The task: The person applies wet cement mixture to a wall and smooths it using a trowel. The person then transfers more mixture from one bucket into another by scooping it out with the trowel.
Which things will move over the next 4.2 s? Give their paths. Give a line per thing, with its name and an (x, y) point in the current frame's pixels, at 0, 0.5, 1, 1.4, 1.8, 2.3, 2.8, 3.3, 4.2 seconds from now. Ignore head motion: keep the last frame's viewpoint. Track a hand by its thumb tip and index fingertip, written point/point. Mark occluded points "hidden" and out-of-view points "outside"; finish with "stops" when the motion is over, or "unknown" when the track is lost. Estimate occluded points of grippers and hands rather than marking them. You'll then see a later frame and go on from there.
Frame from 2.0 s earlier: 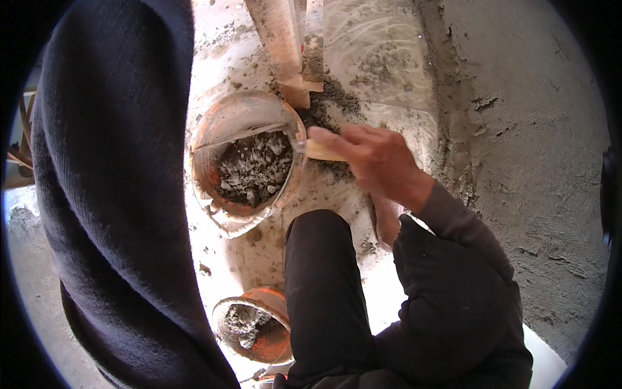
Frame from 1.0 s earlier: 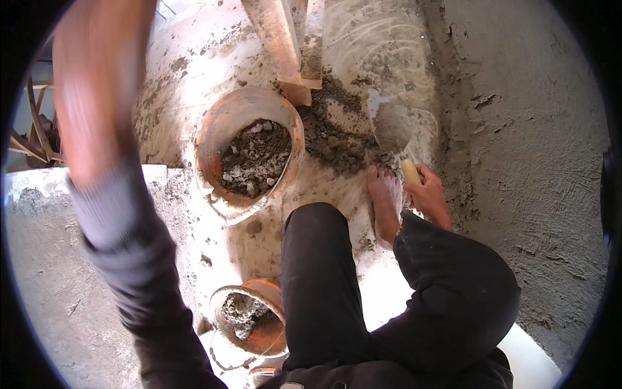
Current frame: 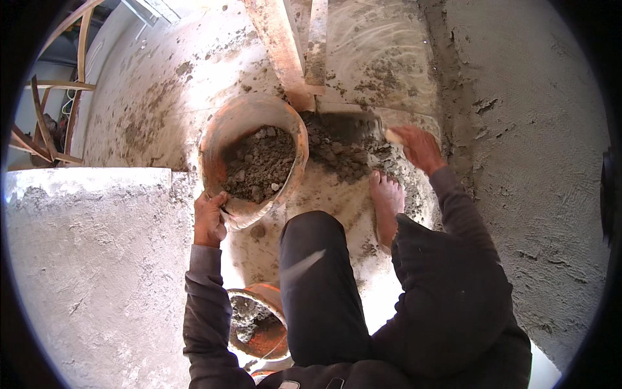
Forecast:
steel trowel with wooden handle: (362, 126) (349, 180) (322, 163) (327, 146) (327, 140) (244, 166) (305, 118) (322, 162) (346, 152)
larger cement-crusted orange bucket: (254, 159) (226, 198) stops
left hand: (226, 193)/(225, 187) (199, 227)/(199, 221) (201, 232)/(202, 223) stops
right hand: (411, 144)/(394, 126) (393, 201)/(380, 197) (354, 174)/(350, 177) (352, 165)/(348, 165) (366, 168)/(359, 161) (302, 163)/(289, 149) (348, 141)/(333, 124) (363, 188)/(354, 178) (369, 173)/(362, 170)

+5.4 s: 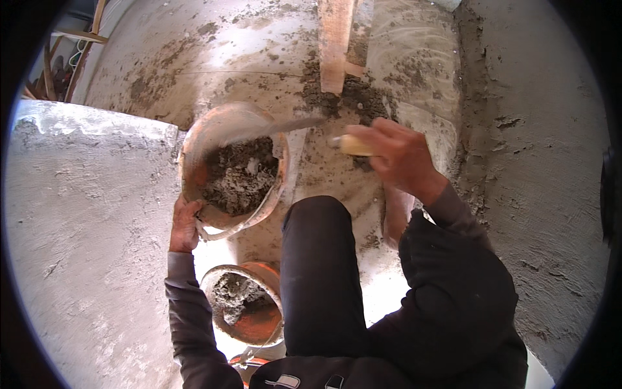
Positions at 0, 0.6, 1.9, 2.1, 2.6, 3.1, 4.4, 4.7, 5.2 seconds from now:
steel trowel with wooden handle: (303, 127) (412, 162) (384, 136) (351, 145) (246, 287) (330, 140) (386, 106) (372, 118) (369, 121)
right hand: (380, 150)/(360, 131) (419, 203)/(419, 190) (424, 182)/(410, 164) (418, 186)/(393, 163) (273, 257)/(267, 261) (412, 175)/(383, 149) (423, 146)/(412, 123) (415, 152)/(404, 130) (406, 163)/(402, 146)

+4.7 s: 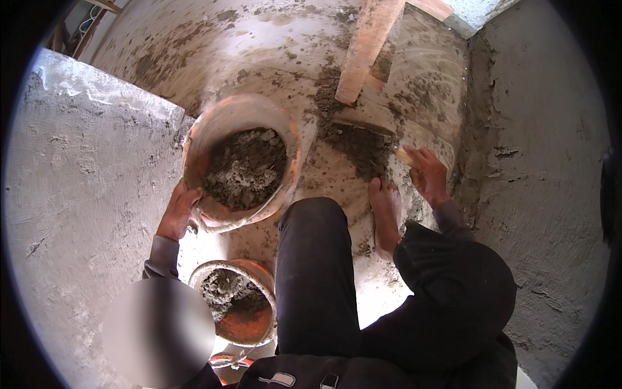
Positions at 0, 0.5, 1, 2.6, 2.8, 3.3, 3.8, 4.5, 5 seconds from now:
steel trowel with wooden handle: (377, 130) (375, 133) (325, 114) (361, 170) (403, 154) (403, 164) (370, 148) (298, 126) (305, 150)
larger cement-crusted orange bucket: (242, 162) (243, 162) (244, 161) (241, 162) (240, 162) (257, 152) (249, 152) (242, 158) (242, 159)
left hand: (197, 192)/(200, 171) (199, 192)/(200, 170) (200, 191)/(204, 169) (198, 191)/(203, 171) (198, 190)/(201, 171) (202, 174)/(202, 165) (196, 175)/(198, 165) stops
right hand: (415, 168)/(407, 146) (406, 177)/(404, 161) (351, 143)/(336, 141) (394, 191)/(387, 195) (421, 202)/(425, 193) (415, 205)/(419, 198) (395, 184)/(393, 179) (369, 155)/(355, 131) (362, 156)/(360, 154)

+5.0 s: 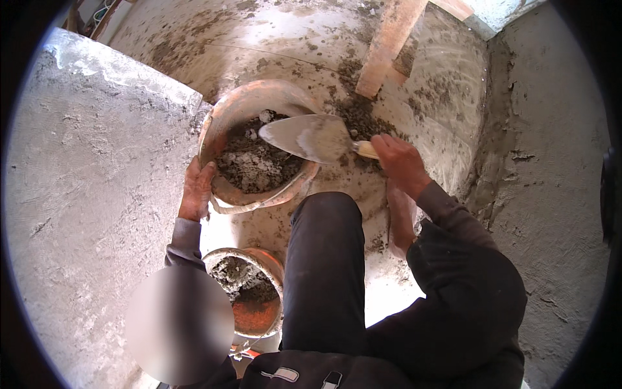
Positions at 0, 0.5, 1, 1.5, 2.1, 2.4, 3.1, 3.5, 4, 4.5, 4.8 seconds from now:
steel trowel with wooden handle: (326, 140) (391, 152) (376, 121) (384, 173) (378, 155) (376, 120) (381, 110) (370, 88) (351, 136) (331, 104) (344, 83)
right hand: (382, 149)/(380, 147) (436, 177)/(433, 165) (418, 152)/(415, 141) (428, 213)/(420, 204) (413, 171)/(410, 175) (401, 146)/(401, 149) (424, 170)/(415, 149) (419, 146)/(408, 116) (375, 169)/(364, 163) (354, 127)/(340, 131) (359, 104)/(345, 109)

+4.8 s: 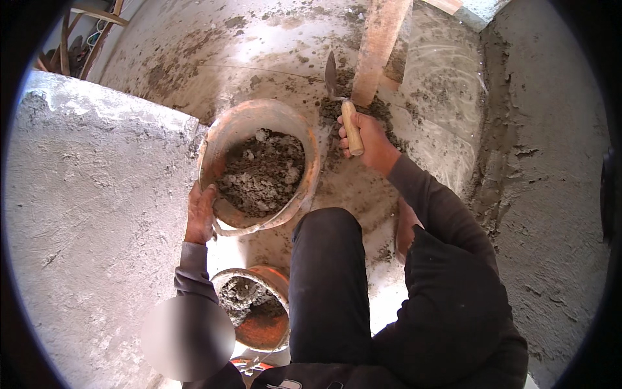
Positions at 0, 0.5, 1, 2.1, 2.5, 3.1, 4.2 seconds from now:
steel trowel with wooden handle: (336, 95) (330, 136) (349, 144) (435, 148) (418, 144) (390, 137) (384, 129)
right hand: (354, 115)/(340, 121) (352, 160)/(343, 164) (365, 172)/(361, 174) (439, 188)/(444, 180) (422, 181)/(430, 178) (391, 173)/(392, 170) (431, 164)/(426, 147)

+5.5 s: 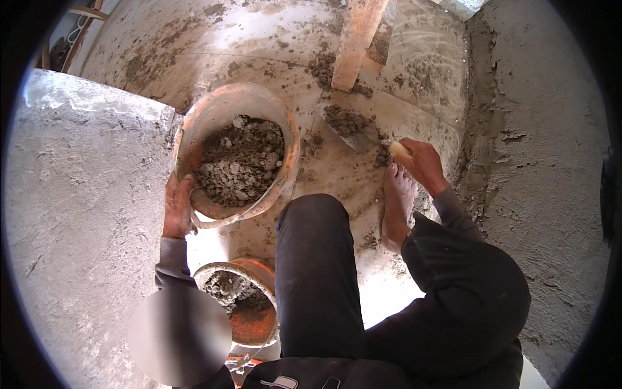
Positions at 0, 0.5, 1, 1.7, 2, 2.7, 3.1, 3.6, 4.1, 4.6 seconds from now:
steel trowel with wooden handle: (363, 136) (295, 128) (341, 124) (337, 104) (331, 87) (330, 114) (326, 110) (318, 151) (338, 148) (356, 149)
right hand: (397, 156)/(399, 148) (371, 133)/(357, 117) (369, 151)/(360, 153) (354, 124)/(345, 133) (346, 107)/(345, 111) (364, 135)/(360, 144) (364, 110)/(368, 112) (344, 168)/(337, 171) (359, 175)/(353, 176) (381, 175)/(380, 177)

